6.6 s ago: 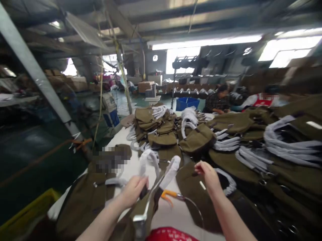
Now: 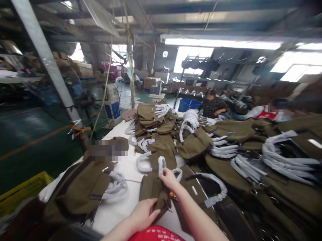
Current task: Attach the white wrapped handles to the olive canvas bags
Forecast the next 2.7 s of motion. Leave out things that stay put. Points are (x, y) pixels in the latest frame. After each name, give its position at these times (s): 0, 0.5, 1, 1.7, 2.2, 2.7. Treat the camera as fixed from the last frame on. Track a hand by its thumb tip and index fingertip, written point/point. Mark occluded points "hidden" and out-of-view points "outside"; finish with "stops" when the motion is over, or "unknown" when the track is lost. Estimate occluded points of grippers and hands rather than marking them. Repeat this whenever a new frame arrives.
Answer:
olive canvas bag with white handles: (155, 194) (150, 175) (147, 204) (127, 216) (143, 198) (137, 208)
left hand: (158, 209)/(159, 200) (119, 177)/(112, 167) (133, 193)/(135, 192) (140, 177)/(142, 193) (142, 181)/(143, 197) unknown
right hand: (160, 175)/(160, 174) (142, 213)/(131, 207) (164, 198)/(155, 194) (139, 202)/(138, 199) (157, 180)/(157, 182) (152, 196)/(149, 197)

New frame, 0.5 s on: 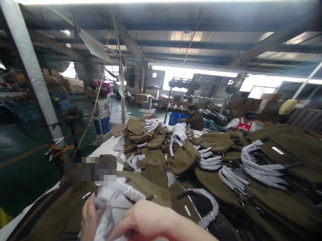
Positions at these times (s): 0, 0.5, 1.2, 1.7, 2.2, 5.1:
olive canvas bag with white handles: (136, 197) (130, 233) outside (128, 228) outside (48, 218)
left hand: (100, 205)/(93, 192) (116, 221)/(118, 221) (125, 201)/(126, 221) (127, 205)/(128, 227) unknown
right hand: outside/(111, 239) (146, 220)/(137, 217) (121, 232)/(121, 229) (144, 202)/(144, 205) (138, 223)/(135, 226) (152, 212)/(152, 215)

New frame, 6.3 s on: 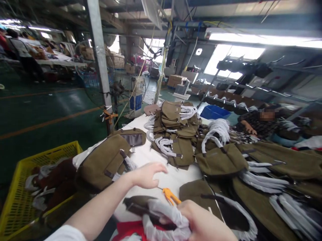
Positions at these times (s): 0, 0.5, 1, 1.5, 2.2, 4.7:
olive canvas bag with white handles: (151, 213) (160, 206) (160, 205) (156, 211) (142, 210) (106, 160)
left hand: (157, 183)/(165, 176) (160, 181)/(152, 195) (153, 179)/(149, 193) (159, 183)/(153, 197) (142, 201)/(143, 192) (115, 175)/(118, 164)
right hand: (175, 238)/(176, 239) (184, 192)/(179, 175) (152, 222)/(149, 221) (173, 196)/(174, 197) (162, 216)/(162, 219) (155, 175)/(157, 175)

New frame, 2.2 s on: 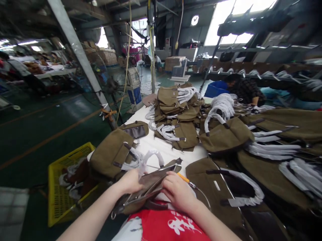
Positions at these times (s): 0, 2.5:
olive canvas bag with white handles: (146, 189) (112, 154)
left hand: (144, 182)/(145, 174) (121, 165)/(123, 155)
right hand: (162, 192)/(162, 194) (158, 160)/(161, 160)

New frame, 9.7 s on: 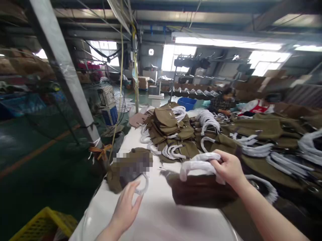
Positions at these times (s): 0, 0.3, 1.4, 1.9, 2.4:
olive canvas bag with white handles: (201, 189) (209, 218) (200, 223) (199, 219) (189, 224)
left hand: (141, 196)/(141, 185) (188, 235)/(190, 207) unknown
right hand: (210, 160)/(212, 164) (221, 188)/(224, 194) outside/(195, 229) (198, 237)/(200, 234) unknown

